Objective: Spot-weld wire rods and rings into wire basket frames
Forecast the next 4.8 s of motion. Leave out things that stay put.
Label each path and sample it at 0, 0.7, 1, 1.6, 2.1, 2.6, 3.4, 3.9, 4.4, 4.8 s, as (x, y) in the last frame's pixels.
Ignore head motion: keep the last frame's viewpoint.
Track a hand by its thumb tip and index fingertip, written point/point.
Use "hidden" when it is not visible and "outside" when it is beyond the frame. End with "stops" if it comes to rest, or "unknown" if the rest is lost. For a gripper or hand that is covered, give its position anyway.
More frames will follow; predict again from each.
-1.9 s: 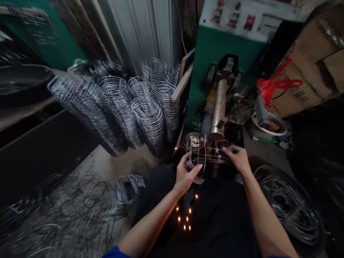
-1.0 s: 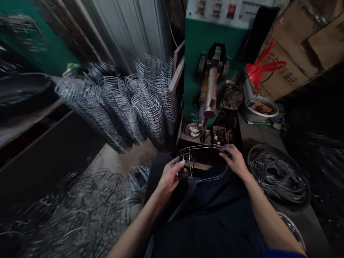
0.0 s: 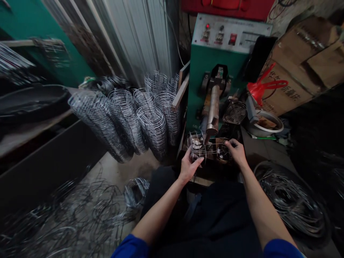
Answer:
wire basket frame with loop handle: (205, 148) (205, 148) (205, 150) (194, 202) (194, 202) (202, 165) (201, 154) (202, 153) stops
left hand: (203, 158)/(194, 145) (202, 163)/(191, 148) (202, 168)/(198, 167) (177, 206)/(186, 193) (186, 209)/(182, 196) (198, 174)/(190, 160) (201, 161)/(192, 151) stops
right hand: (225, 142)/(229, 147) (229, 144)/(228, 146) (228, 146)/(225, 145) (229, 178)/(228, 193) (228, 185)/(229, 187) (222, 157)/(222, 161) (217, 144)/(218, 148) (218, 144)/(219, 147) (219, 143)/(220, 147) (226, 140)/(225, 142)

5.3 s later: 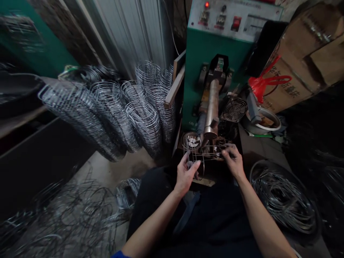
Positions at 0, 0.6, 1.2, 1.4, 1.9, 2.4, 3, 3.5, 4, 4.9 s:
wire basket frame with loop handle: (201, 156) (200, 148) (201, 149) (201, 148) (204, 151) (212, 220) (202, 226) (200, 209) (202, 193) (202, 193)
left hand: (199, 161)/(190, 150) (198, 154)/(188, 144) (198, 153)/(189, 143) (198, 153)/(190, 143) (201, 154)/(193, 146) unknown
right hand: (223, 151)/(224, 157) (218, 146)/(222, 150) (225, 144)/(225, 148) (228, 147)/(225, 148) (228, 147)/(226, 148) (235, 186)/(232, 182) (215, 186)/(211, 177) (213, 168)/(210, 165) (211, 154)/(210, 154) (209, 152)/(209, 152)

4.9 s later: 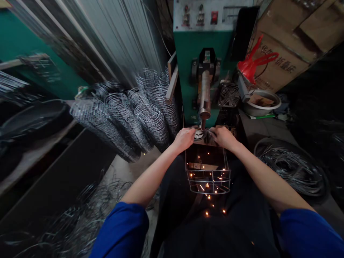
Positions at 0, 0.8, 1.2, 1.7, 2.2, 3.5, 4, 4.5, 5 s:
wire basket frame with loop handle: (207, 166) (206, 173) (218, 161) (211, 157) (205, 158) (192, 141) (191, 139) (190, 137) (191, 135)
left hand: (193, 134)/(194, 138) (195, 135)/(196, 137) (202, 172)/(203, 167) (201, 168)/(199, 166) (197, 165)/(194, 167) (191, 152)/(180, 144) (190, 150)/(179, 142) (190, 148)/(178, 139) (190, 146)/(178, 137)
right hand: (209, 133)/(209, 134) (214, 139)/(216, 145) (244, 151)/(240, 148) (289, 231)/(295, 238) (296, 224)/(300, 231) (207, 137)/(202, 136) (206, 135)/(201, 134) (206, 132)/(207, 132) (222, 133)/(221, 131)

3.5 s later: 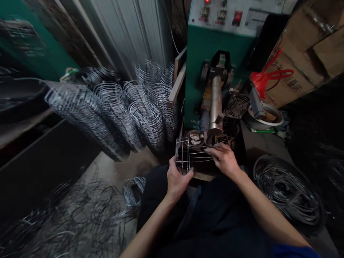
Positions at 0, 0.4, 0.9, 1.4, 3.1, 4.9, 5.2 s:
wire basket frame with loop handle: (192, 154) (192, 152) (191, 148) (192, 146) (200, 198) (197, 190) (197, 191)
left hand: (191, 168)/(179, 156) (191, 165)/(179, 154) (190, 162)/(178, 150) (190, 160)/(178, 147) (210, 228)/(206, 214) (189, 175)/(187, 170) (187, 174)/(186, 169)
right hand: (211, 153)/(205, 151) (211, 150)/(205, 149) (211, 147)/(211, 146) (230, 151)/(228, 148) unknown

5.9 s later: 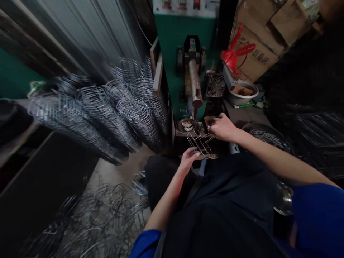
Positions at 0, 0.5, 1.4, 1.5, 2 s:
wire basket frame with loop handle: (202, 143) (193, 149) (189, 134) (188, 133) (183, 127)
left hand: (199, 153)/(196, 148) (183, 152)/(182, 149) (178, 139)/(178, 137) (178, 138)/(177, 136) (174, 134)/(174, 133)
right hand: (214, 131)/(216, 134) (210, 136)/(207, 136) (207, 132)/(195, 130) (206, 131)/(195, 129) (201, 125)/(192, 123)

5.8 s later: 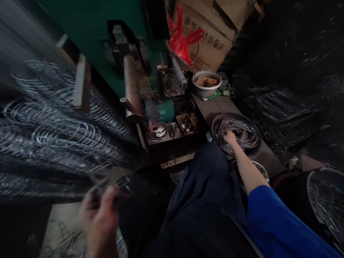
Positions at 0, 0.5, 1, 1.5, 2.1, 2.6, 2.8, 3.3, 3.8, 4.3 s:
small oval wire basket: (112, 183) (146, 173) (150, 171) (150, 165) (136, 162) (140, 152) (143, 148) (143, 144) (141, 138) (142, 136)
oval wire ring: hidden hidden (236, 137) (242, 138) (167, 150) (162, 146) (160, 144) (160, 138) (159, 135) (159, 132)
left hand: (114, 187)/(110, 183) (148, 183)/(145, 179) (151, 179)/(148, 176) (157, 172)/(149, 163) (141, 172)/(131, 161) (148, 161)/(136, 152) (150, 155)/(136, 148) (149, 150)/(137, 142) (148, 145)/(136, 138) (148, 142)/(136, 136)
right hand: (223, 133)/(224, 132) (218, 137)/(220, 137) (227, 144)/(227, 142) (256, 131)/(254, 131) (178, 139)/(190, 144) (171, 137)/(185, 140) (167, 135)/(182, 138) (168, 130)/(180, 132) (166, 126)/(178, 129) (165, 123)/(178, 125)

